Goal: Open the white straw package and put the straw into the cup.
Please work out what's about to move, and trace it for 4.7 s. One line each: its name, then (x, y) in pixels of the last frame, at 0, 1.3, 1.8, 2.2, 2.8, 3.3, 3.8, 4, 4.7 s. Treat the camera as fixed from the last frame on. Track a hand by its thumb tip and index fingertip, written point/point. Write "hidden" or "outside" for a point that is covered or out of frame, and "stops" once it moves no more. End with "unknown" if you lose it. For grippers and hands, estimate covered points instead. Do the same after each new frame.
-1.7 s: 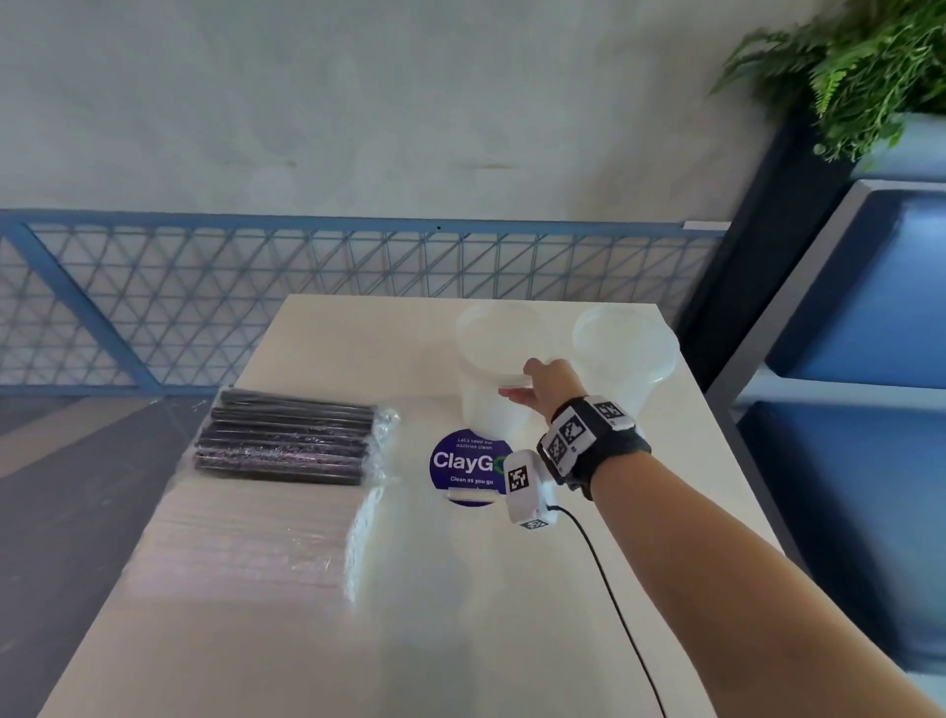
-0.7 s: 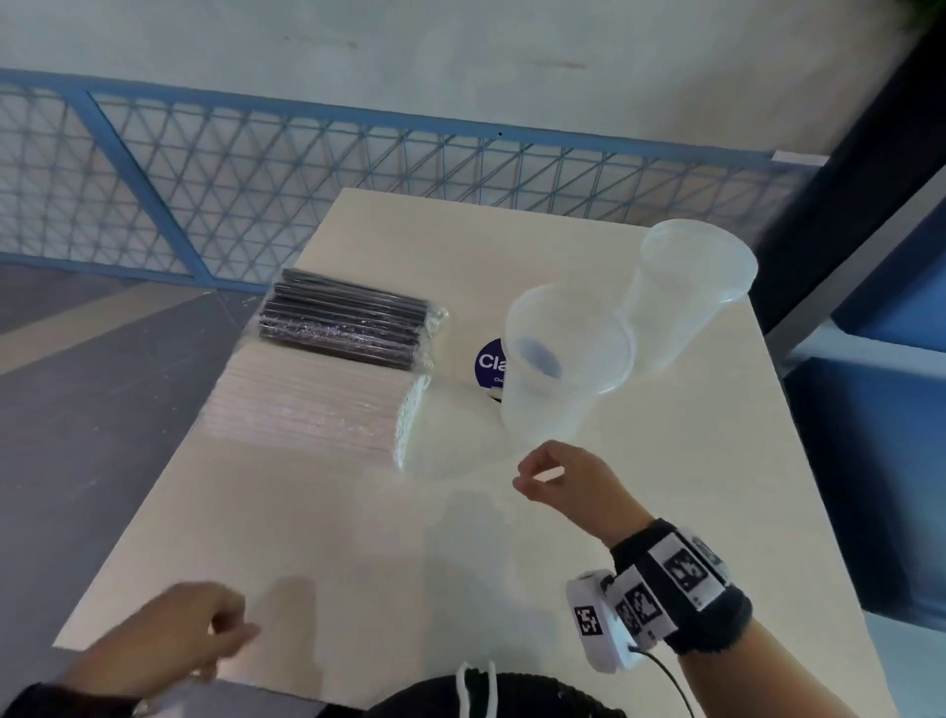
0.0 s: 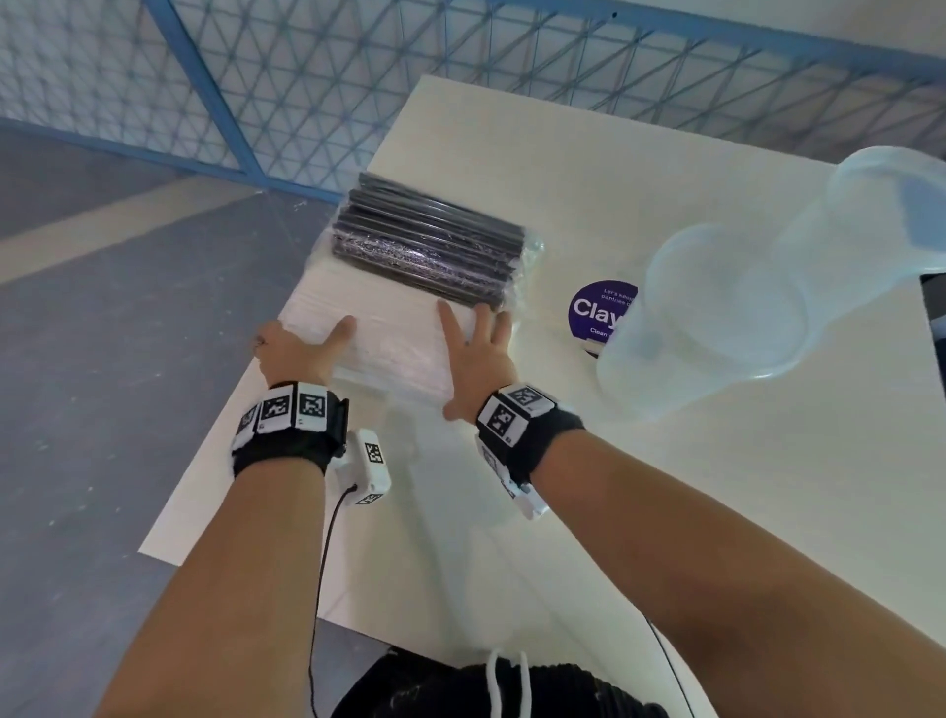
clear plastic package of white straws: (384, 338) (536, 357) (550, 380) (561, 384) (580, 386) (564, 356) (551, 365) (551, 357) (566, 349)
left hand: (351, 318)/(277, 327) (572, 420)/(513, 324) (578, 436)/(523, 327) (581, 432)/(529, 321) (595, 456)/(562, 328) (577, 416)/(553, 308) (606, 427)/(557, 291) (585, 412)/(549, 285) (593, 406)/(555, 296)
right hand: (439, 415)/(446, 301) (590, 403)/(676, 289) (609, 316)/(598, 300) (661, 269)/(635, 266) (785, 166)/(777, 174) (652, 297)/(621, 282) (560, 374)/(573, 288) (562, 342)/(572, 292) (712, 224)/(722, 190)

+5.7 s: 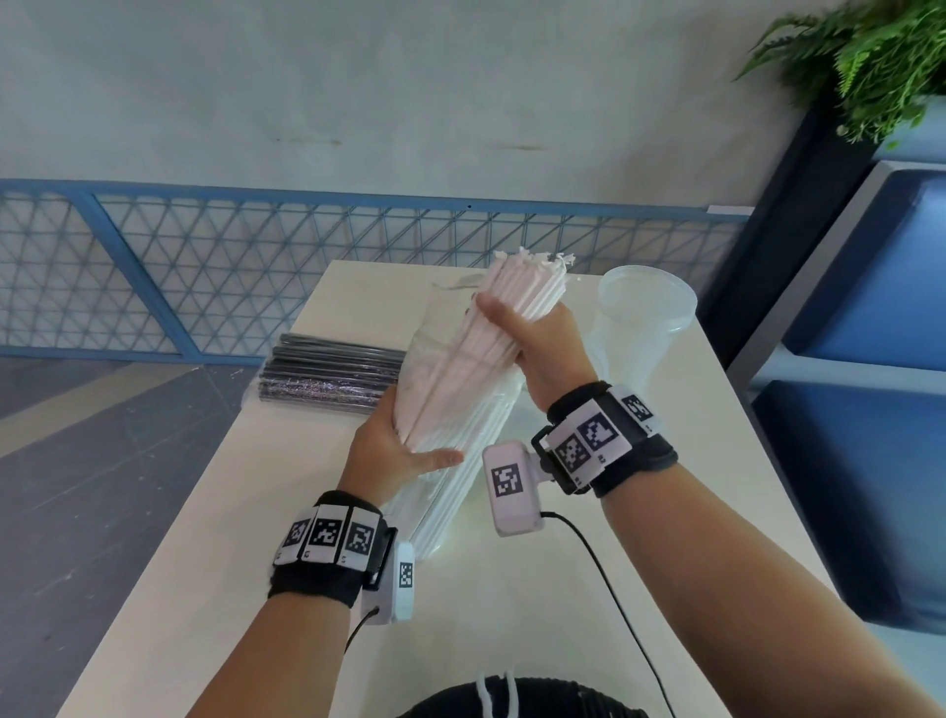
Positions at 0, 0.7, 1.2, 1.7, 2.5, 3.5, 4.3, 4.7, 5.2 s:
clear plastic package of white straws: (446, 429) (447, 441) (448, 440) (458, 436) (460, 416) (456, 410) (430, 431) (438, 449) (439, 446)
bunch of white wrapped straws: (485, 348) (512, 324) (489, 346) (524, 300) (643, 242) (581, 364) stops
left hand: (464, 456)/(420, 382) (433, 386)/(436, 371) (451, 368)/(460, 361) (434, 363)/(443, 365) (421, 341)/(426, 357) (417, 355)/(435, 359) (448, 482)/(427, 423) (457, 500)/(437, 439) (457, 466)/(428, 402)
right hand: (474, 307)/(488, 299) (497, 291)/(493, 282) (467, 316)/(476, 310) (467, 317)/(477, 319) (579, 260)/(598, 260) (475, 392)/(539, 333) (418, 477)/(451, 426) (422, 500)/(455, 464) (419, 491)/(469, 427)

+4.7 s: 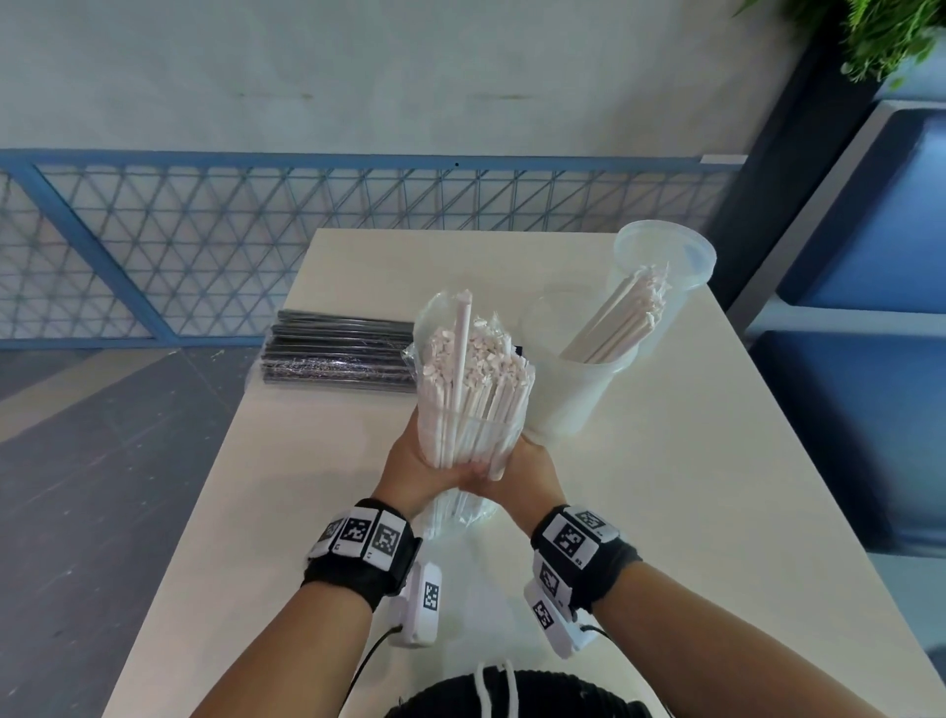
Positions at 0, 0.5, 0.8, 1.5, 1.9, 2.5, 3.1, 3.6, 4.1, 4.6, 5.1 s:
bunch of white wrapped straws: hidden hidden hidden (501, 414) (542, 367) (581, 306) (645, 255) (710, 186) (599, 312) (596, 323) (583, 309)
left hand: (498, 473)/(467, 412) (499, 438)/(456, 375) (498, 443)/(450, 365) (496, 435)/(444, 360) (501, 432)/(451, 363) (493, 424)/(455, 358) (496, 420)/(463, 358) (498, 411)/(465, 354) stops
right hand: (456, 474)/(483, 435) (459, 466)/(498, 397) (483, 379)/(512, 334) (490, 371)/(496, 354) (563, 282)/(578, 299) (571, 249)/(577, 249) (611, 234)/(608, 242) (643, 185)/(664, 191) (600, 257)/(616, 224) (583, 307)/(621, 262) (556, 263)/(592, 210)

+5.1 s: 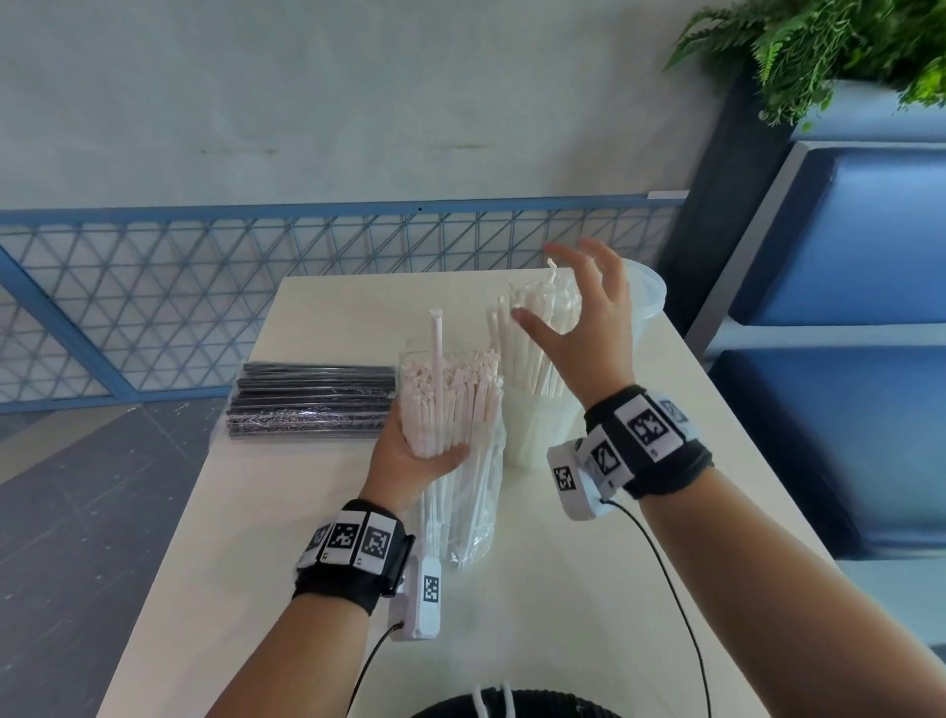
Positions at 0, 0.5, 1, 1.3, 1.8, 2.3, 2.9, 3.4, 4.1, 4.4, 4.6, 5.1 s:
clear plastic package of white straws: (454, 452) (448, 459) (450, 464) (446, 462) (442, 460) (447, 458) (451, 454) (452, 454) (455, 458) (454, 461) (456, 470) (458, 488)
bunch of white wrapped straws: hidden hidden (471, 456) (492, 416) (512, 369) (568, 307) (592, 262) (557, 348) (573, 347) stops
left hand: (469, 453)/(436, 400) (468, 472)/(436, 410) (472, 470)/(439, 416) (468, 460)/(445, 419) (465, 455)/(446, 419) (469, 446)/(442, 407) (470, 442)/(445, 405) (473, 445)/(453, 411) (481, 447)/(450, 403) (483, 456)/(450, 406) (480, 469)/(461, 417) (485, 484)/(476, 434)
right hand: (515, 308)/(545, 257) (446, 420)/(474, 365) (442, 432)/(458, 413) (470, 357)/(492, 358) (496, 310)/(513, 312) (534, 299)/(542, 300) (553, 275)/(583, 256) (556, 301)/(546, 285) (464, 389)/(485, 351) (464, 400)/(480, 363) (449, 424)/(449, 379) (425, 443)/(436, 424)

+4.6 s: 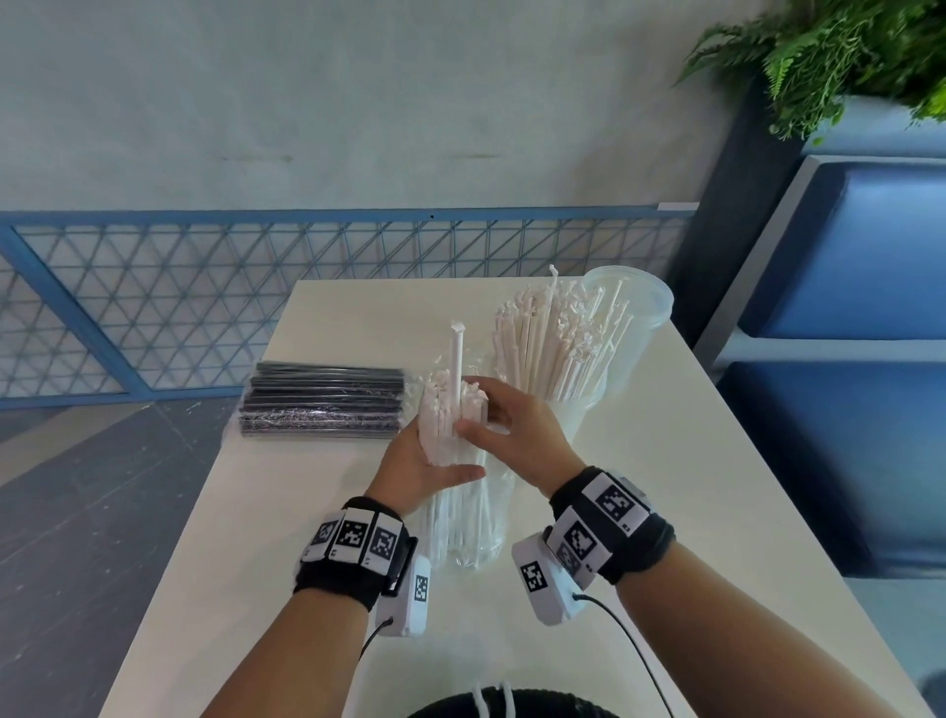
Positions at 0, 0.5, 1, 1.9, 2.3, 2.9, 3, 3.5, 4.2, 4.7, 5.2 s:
clear plastic package of white straws: (461, 471) (462, 488) (469, 509) (460, 512) (452, 521) (453, 472) (454, 472) (459, 464) (467, 460) (486, 478) (635, 514)
bunch of white wrapped straws: (455, 452) (464, 461) (469, 464) (500, 382) (531, 344) (654, 196) (661, 180) (568, 304) (555, 324) stops
left hand: (485, 470)/(467, 418) (489, 485)/(481, 436) (492, 501)/(492, 450) (485, 497)/(480, 455) (481, 491)/(468, 464) (459, 449)/(445, 428) (459, 438)/(440, 422) (457, 432)/(450, 422) (453, 419)/(443, 409) (463, 428)/(372, 391) (541, 471)/(525, 498)
right hand: (455, 424)/(456, 381) (431, 442)/(442, 425) (439, 451)/(450, 414) (461, 404)/(463, 369) (492, 333)/(509, 323) (586, 195)/(616, 187) (589, 185)/(621, 176) (528, 302)/(559, 291) (544, 409)/(604, 345) (568, 521)/(568, 494) (703, 511)/(695, 492)

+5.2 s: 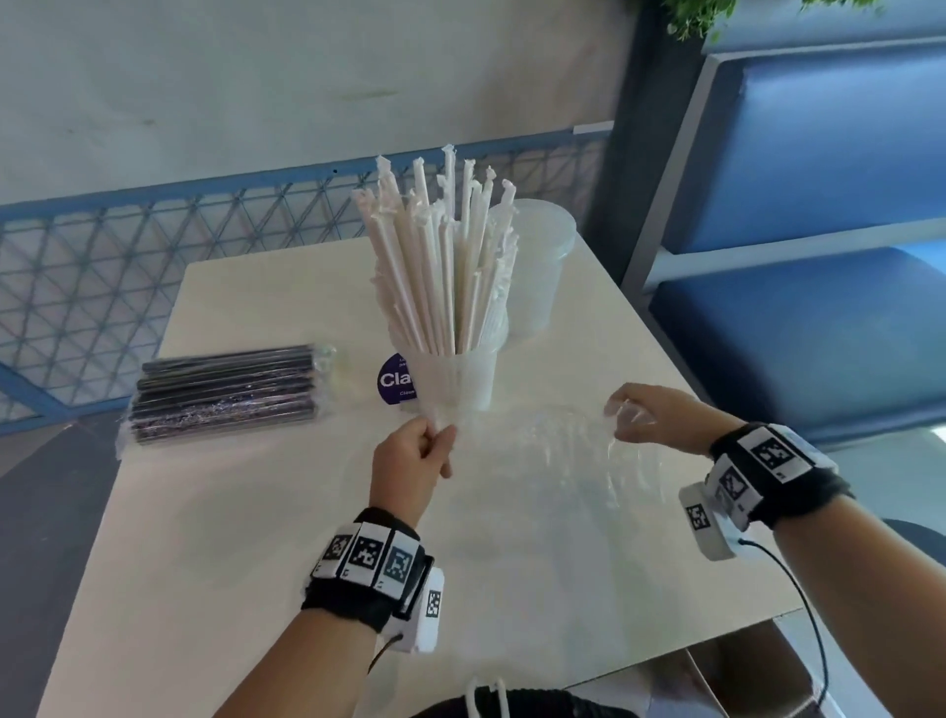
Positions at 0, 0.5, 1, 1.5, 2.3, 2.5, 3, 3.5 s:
clear plastic package of white straws: (547, 452) (577, 453) (574, 451) (588, 442) (504, 471) stops
bunch of white wrapped straws: (440, 274) (440, 274) (440, 274) (440, 274) (442, 276) (436, 266) (448, 264) (446, 312)
left hand: (451, 426)/(438, 456) (495, 437)/(485, 437) (586, 513)/(548, 436) (543, 504)/(539, 447) (444, 359)/(388, 276) (444, 348)/(419, 293) (458, 291)/(423, 209) (464, 315)/(437, 229)
right hand: (615, 435)/(607, 418) (571, 443)/(582, 388) (561, 466)/(584, 408) (608, 479)/(637, 398) (452, 338)/(515, 225) (423, 320)/(486, 212) (408, 268)/(456, 178) (448, 266)/(435, 251)

